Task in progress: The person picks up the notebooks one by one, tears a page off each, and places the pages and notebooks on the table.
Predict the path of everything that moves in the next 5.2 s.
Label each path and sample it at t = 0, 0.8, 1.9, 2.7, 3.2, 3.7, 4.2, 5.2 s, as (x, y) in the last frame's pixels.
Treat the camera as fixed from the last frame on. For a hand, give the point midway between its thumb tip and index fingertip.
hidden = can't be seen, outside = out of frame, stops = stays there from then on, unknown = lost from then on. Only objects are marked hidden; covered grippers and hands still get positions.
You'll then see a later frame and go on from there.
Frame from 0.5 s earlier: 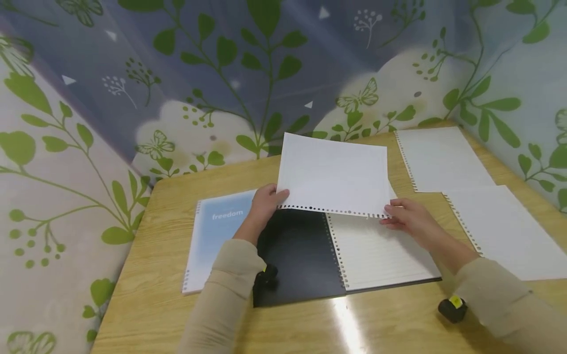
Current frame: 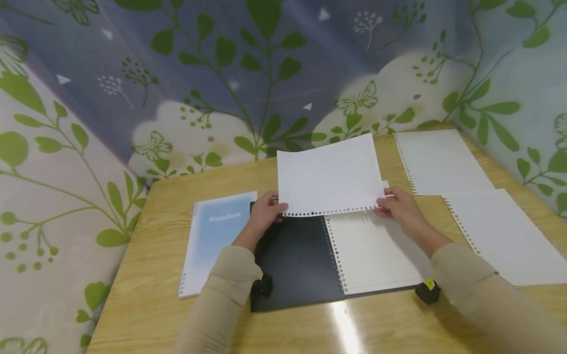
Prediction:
white torn-out notebook page: (330, 178) (318, 163) (317, 169) stops
black spiral notebook: (334, 248) (334, 248) (334, 248) (334, 248) (328, 241) (320, 242) (333, 244) hidden
left hand: (287, 198) (281, 186) (283, 189) (249, 219) (255, 226) (260, 197) (300, 189) unknown
right hand: (375, 195) (361, 179) (352, 179) (372, 223) (372, 228) (352, 221) (309, 213) unknown

